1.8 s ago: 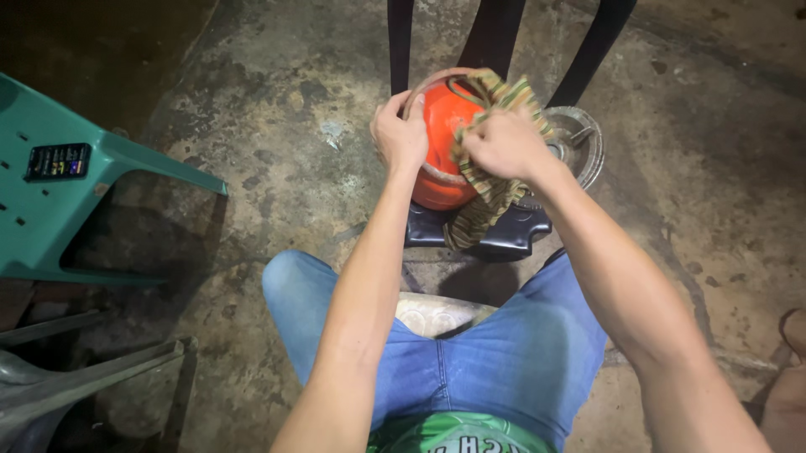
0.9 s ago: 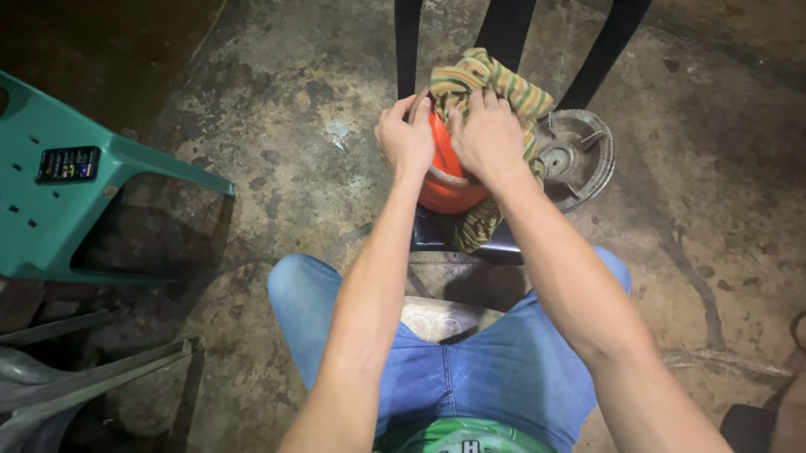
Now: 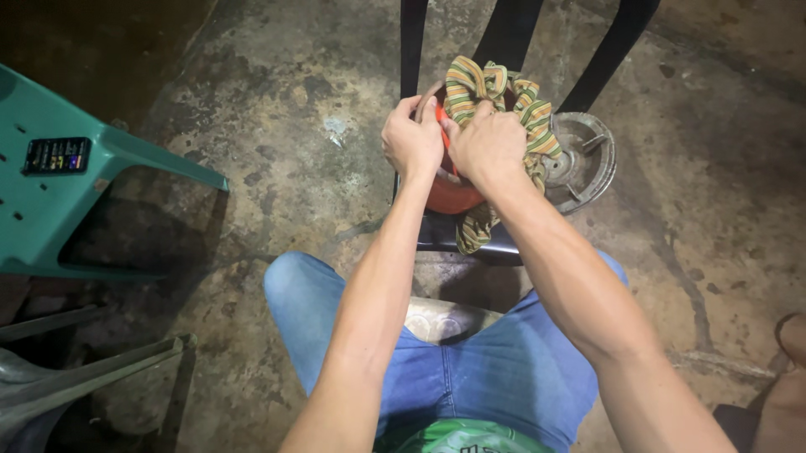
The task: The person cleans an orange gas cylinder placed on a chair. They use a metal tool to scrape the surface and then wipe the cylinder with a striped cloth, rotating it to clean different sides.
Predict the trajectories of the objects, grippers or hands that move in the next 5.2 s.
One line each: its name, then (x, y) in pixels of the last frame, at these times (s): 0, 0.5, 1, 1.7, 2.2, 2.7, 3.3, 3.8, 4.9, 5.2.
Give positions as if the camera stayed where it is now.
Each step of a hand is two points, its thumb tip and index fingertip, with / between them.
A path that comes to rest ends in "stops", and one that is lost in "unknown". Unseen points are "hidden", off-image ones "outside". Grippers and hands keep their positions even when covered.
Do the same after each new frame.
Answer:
orange gas cylinder: (453, 161) (459, 160) (463, 147) (471, 144) (465, 152) (463, 153) (473, 140) stops
striped cloth: (506, 116) (512, 114) (514, 128) (575, 155) (500, 135) (498, 125) (522, 230) (545, 234) stops
right hand: (442, 122)/(490, 117) (445, 126)/(446, 103) (497, 98)/(494, 94) (596, 90)/(584, 88) (502, 113)/(499, 99) (516, 76)/(501, 77) (519, 231)/(521, 203) (488, 238)/(485, 217) (480, 226)/(491, 226) (483, 225)/(495, 209)

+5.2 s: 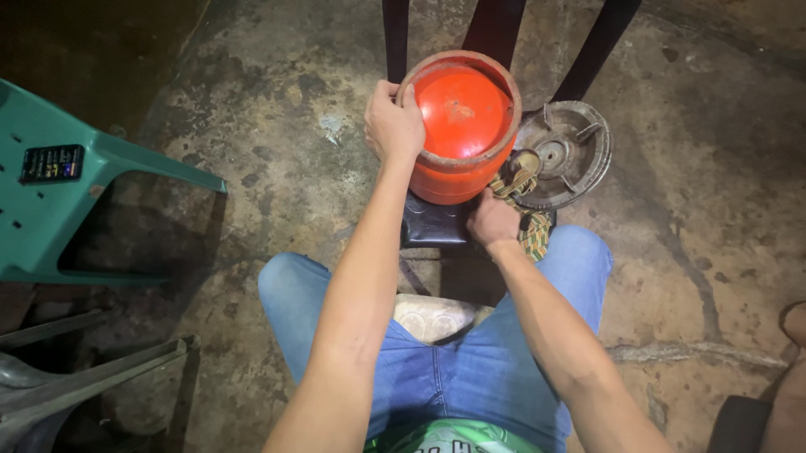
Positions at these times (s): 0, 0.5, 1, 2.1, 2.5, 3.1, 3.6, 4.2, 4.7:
striped cloth: (524, 214) (506, 220) stops
toothbrush-like cleaning tool: hidden hidden (566, 75) (476, 79) (496, 68) (504, 78) (473, 94) (492, 67) (494, 65)
left hand: (409, 87)/(402, 94) (409, 87)/(400, 95) (409, 82)/(398, 92) (409, 76)/(405, 92) (407, 77)/(403, 92) (401, 82)/(396, 87) (416, 103)/(393, 73) (412, 113)/(409, 75) (408, 114)/(405, 75)
right hand: (473, 213)/(485, 198) (485, 185)/(501, 193) (583, 125)/(590, 106) (517, 72)/(517, 66) (539, 65)/(540, 58) (541, 89)/(546, 80) (511, 92)/(514, 87) (516, 63)/(531, 58) (519, 66)/(531, 59)

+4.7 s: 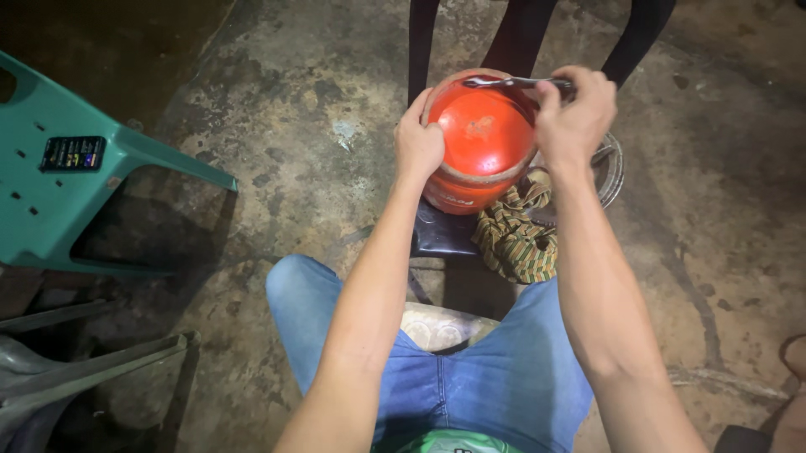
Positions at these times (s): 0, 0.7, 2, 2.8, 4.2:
orange gas cylinder: (479, 140) (474, 137) (487, 130) (502, 126) (502, 127)
toothbrush-like cleaning tool: (516, 83) (493, 97) (516, 78) stops
left hand: (428, 126)/(428, 88) (427, 123)/(426, 87) (483, 114)/(473, 112) (508, 100)/(489, 47) unknown
right hand: (542, 85)/(554, 80) (522, 104)/(532, 96) (523, 104)/(528, 110) (521, 103)/(547, 67) (528, 107)/(545, 72)

